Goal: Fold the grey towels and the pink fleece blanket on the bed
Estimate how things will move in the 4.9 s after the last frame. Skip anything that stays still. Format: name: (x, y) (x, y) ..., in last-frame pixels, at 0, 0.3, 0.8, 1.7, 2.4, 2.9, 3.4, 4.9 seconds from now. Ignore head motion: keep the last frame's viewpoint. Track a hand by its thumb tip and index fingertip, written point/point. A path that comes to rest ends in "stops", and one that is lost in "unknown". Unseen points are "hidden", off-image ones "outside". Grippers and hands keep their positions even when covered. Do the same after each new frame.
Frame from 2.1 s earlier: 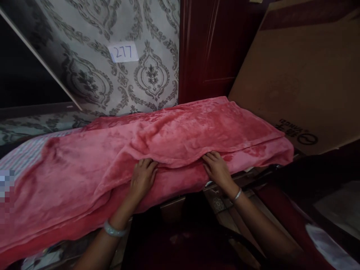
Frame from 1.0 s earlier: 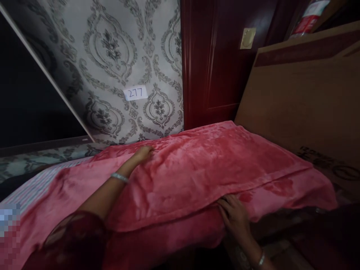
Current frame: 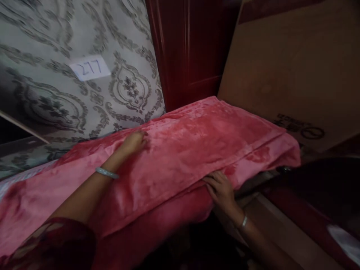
pink fleece blanket: (157, 171) (146, 172) (144, 170) (152, 180) (159, 180) (154, 183) (150, 182) (140, 194)
left hand: (148, 143)/(149, 141) (197, 185)/(199, 179) (189, 182)/(195, 180) (126, 225)/(130, 218) (92, 256)/(100, 242) outside/(84, 265) outside outside
right hand: (208, 181)/(200, 180) (209, 178)/(203, 172) (235, 160)/(225, 158) (219, 176)/(216, 164) (177, 199)/(165, 194) (174, 188)/(165, 184) (182, 176)/(174, 171) (167, 210)/(145, 214)

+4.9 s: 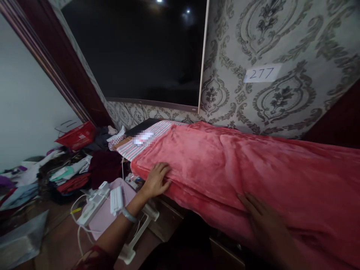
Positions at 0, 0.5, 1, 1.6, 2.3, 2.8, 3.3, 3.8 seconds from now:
pink fleece blanket: (247, 178) (250, 182) (232, 168) (206, 154) (202, 153) (213, 156) (230, 172) (234, 174)
left hand: (169, 180)/(172, 170) (145, 157)/(144, 161) (144, 158)/(142, 159) (145, 159)/(145, 165) (130, 159)/(129, 164) (132, 158)/(131, 161) (135, 162)/(137, 163) unknown
right hand: (255, 213)/(240, 194) (254, 213)/(238, 195) (224, 162)/(218, 158) (176, 132)/(178, 131) (170, 126)/(171, 128) (181, 128)/(179, 126) (269, 179)/(267, 177) (349, 264)/(330, 249)

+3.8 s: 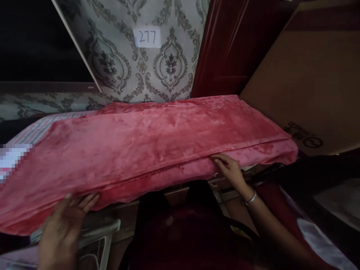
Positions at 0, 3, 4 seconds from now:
pink fleece blanket: (160, 146) (171, 137) (173, 141)
right hand: (216, 159)/(210, 157) (224, 152)/(218, 147) (221, 154)/(215, 149)

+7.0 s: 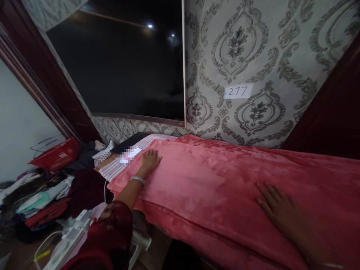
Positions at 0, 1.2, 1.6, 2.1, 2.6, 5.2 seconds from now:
left hand: (162, 157)/(158, 151) (212, 163)/(212, 154) (181, 152)/(182, 147) unknown
right hand: (259, 201)/(256, 185) (258, 198)/(257, 183) (259, 199)/(257, 183) (255, 193)/(255, 179) (256, 189)/(257, 175) outside

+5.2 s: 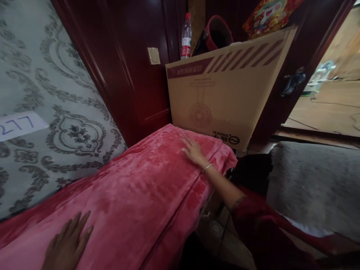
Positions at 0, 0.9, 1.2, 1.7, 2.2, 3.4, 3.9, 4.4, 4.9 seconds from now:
left hand: (87, 233)/(88, 215) (119, 198)/(116, 187) (119, 203)/(115, 190) (120, 201)/(116, 189) (108, 200)/(105, 190) (102, 199)/(99, 190) (157, 163)/(151, 157) (99, 202)/(91, 196) (131, 177)/(126, 169)
right hand: (186, 149)/(185, 140) (147, 161)/(143, 159) (176, 138)/(175, 135) (164, 141)/(162, 139) (144, 165)/(140, 161) (123, 197)/(117, 190) (166, 151)/(166, 146) stops

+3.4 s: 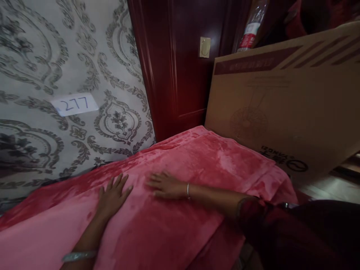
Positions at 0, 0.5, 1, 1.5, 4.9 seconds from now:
left hand: (129, 186)/(127, 176) (187, 165)/(180, 156) (127, 189)/(120, 180) (160, 173)/(154, 162) outside
right hand: (150, 193)/(144, 182) (197, 153)/(196, 148) stops

